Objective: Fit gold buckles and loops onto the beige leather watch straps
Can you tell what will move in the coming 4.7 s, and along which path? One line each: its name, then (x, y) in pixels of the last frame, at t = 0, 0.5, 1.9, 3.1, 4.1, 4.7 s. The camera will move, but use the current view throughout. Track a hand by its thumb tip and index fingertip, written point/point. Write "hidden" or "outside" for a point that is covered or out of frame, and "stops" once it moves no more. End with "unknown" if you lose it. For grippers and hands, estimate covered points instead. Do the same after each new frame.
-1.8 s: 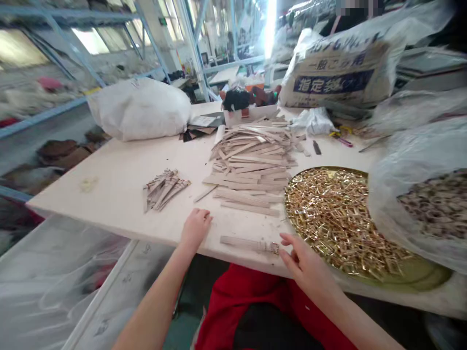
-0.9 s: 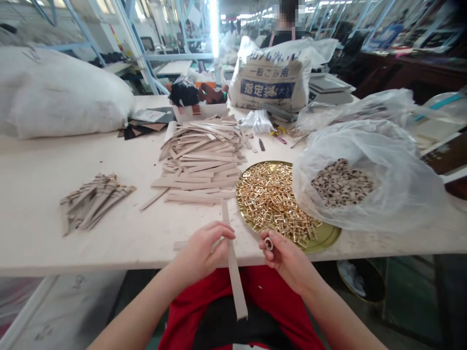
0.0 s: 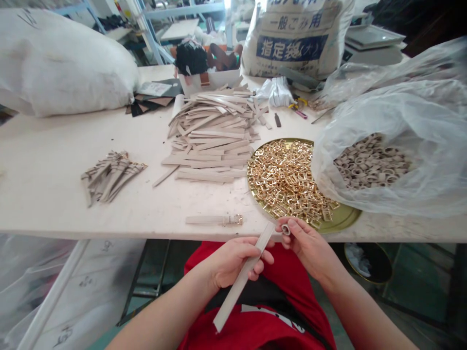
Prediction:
beige leather strap: (244, 276) (242, 274) (240, 279) (254, 240) (250, 248) (256, 228)
small beige leather loop: (286, 229) (279, 227) (272, 243) hidden hidden hidden
left hand: (264, 255)/(275, 246) (260, 252)/(273, 246) (262, 253)/(260, 267) (267, 230)/(261, 243) (263, 233)/(262, 248) (264, 229)/(261, 234)
right hand: (288, 221)/(280, 222) (282, 224)/(278, 223) (274, 237)/(270, 241) (358, 171)/(353, 174) (293, 202)/(288, 205) (268, 232)/(268, 232)

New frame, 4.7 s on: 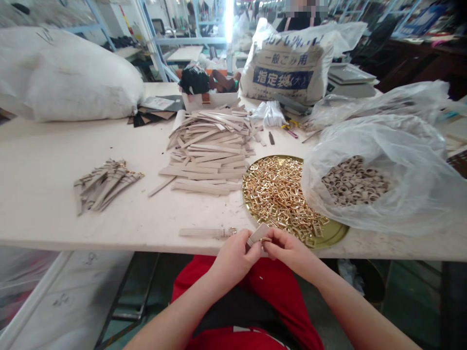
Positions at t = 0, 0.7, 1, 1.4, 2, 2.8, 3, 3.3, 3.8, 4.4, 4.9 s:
beige leather strap: (250, 242) (248, 241) (250, 244) (255, 248) (255, 248) (255, 251) (256, 252) (256, 249) (259, 250) (270, 250) (261, 245)
small gold buckle: (264, 242) (261, 244) (261, 249) (263, 243) (259, 243) (258, 250) (260, 251) (256, 250) (257, 249) hidden hidden
left hand: (258, 244)/(255, 248) (253, 245)/(251, 250) (254, 248)/(252, 256) (254, 253)/(253, 264) (261, 251)/(261, 257) (258, 254)/(257, 261) (262, 254)/(258, 262) (260, 250)/(257, 256) (263, 252)/(257, 259) (272, 254)/(270, 249) (272, 248)/(264, 255)
right hand: (261, 246)/(262, 247) (259, 256)/(255, 237) (262, 246)/(261, 242) (266, 243)/(264, 239) (264, 241)/(264, 244) (264, 245)/(264, 252) (266, 244)/(265, 248) (263, 244)/(262, 249) (263, 250)/(266, 254) (291, 245)/(285, 241) (343, 195)/(340, 196)

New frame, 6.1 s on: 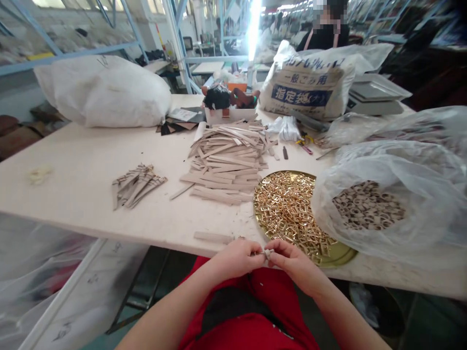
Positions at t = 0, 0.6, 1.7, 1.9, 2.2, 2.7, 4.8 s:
beige leather strap: (261, 255) (252, 246) (259, 256) (257, 261) (256, 272) (252, 259) hidden
small gold buckle: hidden (253, 246) (279, 252) (278, 257) (277, 265) (271, 260) hidden
small beige leather loop: (268, 255) (258, 250) (265, 257) (263, 261) (264, 267) (258, 260) hidden
left hand: (263, 257)/(260, 266) (253, 251)/(253, 242) (266, 262)/(263, 258) (265, 263)/(263, 262) (267, 268)/(269, 273) (263, 261)/(260, 260) (216, 202)/(209, 198)
right hand: (270, 254)/(268, 249) (272, 240)/(261, 245) (268, 252)/(269, 253) (266, 256)/(267, 258) (268, 264)/(266, 265) (261, 256)/(258, 256) (297, 230)/(293, 224)

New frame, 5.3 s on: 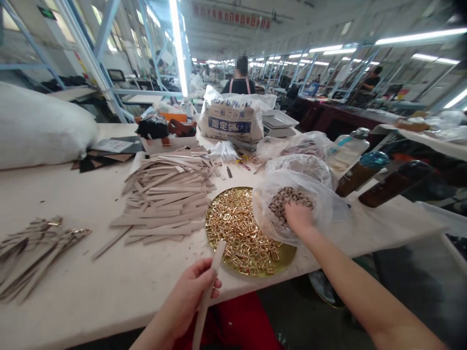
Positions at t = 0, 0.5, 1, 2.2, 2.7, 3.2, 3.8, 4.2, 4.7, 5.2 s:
beige leather strap: (208, 295) (215, 318) (206, 321) (202, 296) (207, 280) (203, 288) (217, 283) (215, 282) (212, 289) (212, 293)
small beige leather loop: hidden (246, 246) (226, 270) hidden hidden hidden hidden hidden hidden hidden
small gold buckle: hidden hidden hidden hidden (224, 264) (218, 276) (226, 269) (218, 277) (214, 286) (216, 289)
left hand: (221, 267)/(221, 262) (228, 284)/(231, 269) (221, 275)/(227, 281) (210, 276)/(216, 286) (219, 266)/(219, 269) (217, 279)/(215, 285) (215, 289)/(214, 304) (220, 285)/(218, 298) (218, 287)/(215, 299) (217, 287)/(216, 301)
right hand: (287, 212)/(288, 211) (248, 247)/(243, 243) (228, 275)/(227, 272) (236, 242)/(233, 245) (224, 260)/(227, 267) (224, 287)/(219, 286) (229, 267)/(230, 262) (222, 277)/(224, 282) (216, 291)/(214, 282) (219, 290)/(218, 283)

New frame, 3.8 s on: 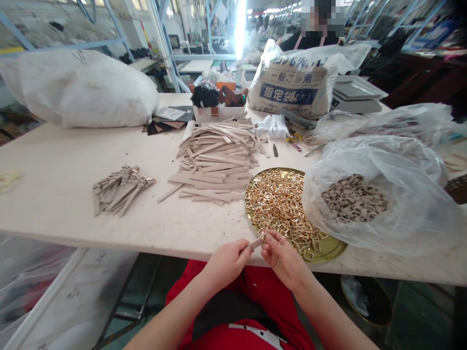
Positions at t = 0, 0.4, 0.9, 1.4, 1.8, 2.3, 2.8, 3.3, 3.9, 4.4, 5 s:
beige leather strap: (253, 246) (251, 244) (248, 249) (247, 252) (248, 254) (247, 255) (248, 254) (254, 249) (259, 244) (252, 247) (251, 258)
small gold buckle: (263, 237) (255, 241) (250, 247) (251, 250) (252, 252) (252, 249) (252, 246) (254, 248) (257, 240) hidden hidden
left hand: (251, 250)/(248, 261) (257, 248)/(253, 258) (253, 249)/(249, 258) (254, 249)/(249, 260) (255, 251)/(250, 260) (254, 249)/(248, 258) (253, 246)/(250, 256) (254, 252)/(250, 264) (263, 246)/(262, 244) (262, 247)/(260, 255) (271, 229)/(267, 240)
right hand: (267, 236)/(268, 233) (258, 243)/(259, 247) (253, 252)/(251, 245) (254, 252)/(254, 247) (256, 253)/(255, 250) (257, 252)/(257, 243) (257, 251)/(257, 244) (257, 250)/(256, 248) (271, 252)/(266, 248) (346, 203)/(341, 205) (278, 235)/(279, 235)

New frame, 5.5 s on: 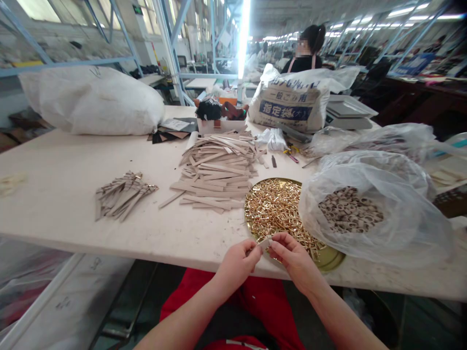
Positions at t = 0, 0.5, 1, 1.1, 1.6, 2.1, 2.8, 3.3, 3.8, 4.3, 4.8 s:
beige leather strap: (258, 249) (259, 252) (257, 252) (257, 252) (256, 251) (253, 253) (252, 264) stops
small gold buckle: hidden hidden hidden hidden hidden (251, 251) (258, 263) (267, 252) (268, 262) stops
small beige leather loop: (268, 243) (266, 246) (265, 250) (264, 250) (259, 250) (256, 254) (257, 260) (258, 264) stops
left hand: (262, 247)/(259, 259) (261, 255)/(257, 267) (254, 256)/(255, 264) (256, 257)/(255, 266) (257, 254)/(258, 264) (251, 257)/(250, 249) (256, 267)/(253, 267) stops
right hand: (271, 242)/(272, 241) (271, 249)/(268, 244) (269, 248)/(262, 246) (268, 249)/(262, 246) (262, 249)/(258, 249) (272, 248)/(258, 252) (261, 259)/(262, 267) (260, 255)/(266, 252) (258, 265)/(257, 263) (259, 261)/(261, 264) (258, 258)/(258, 261)

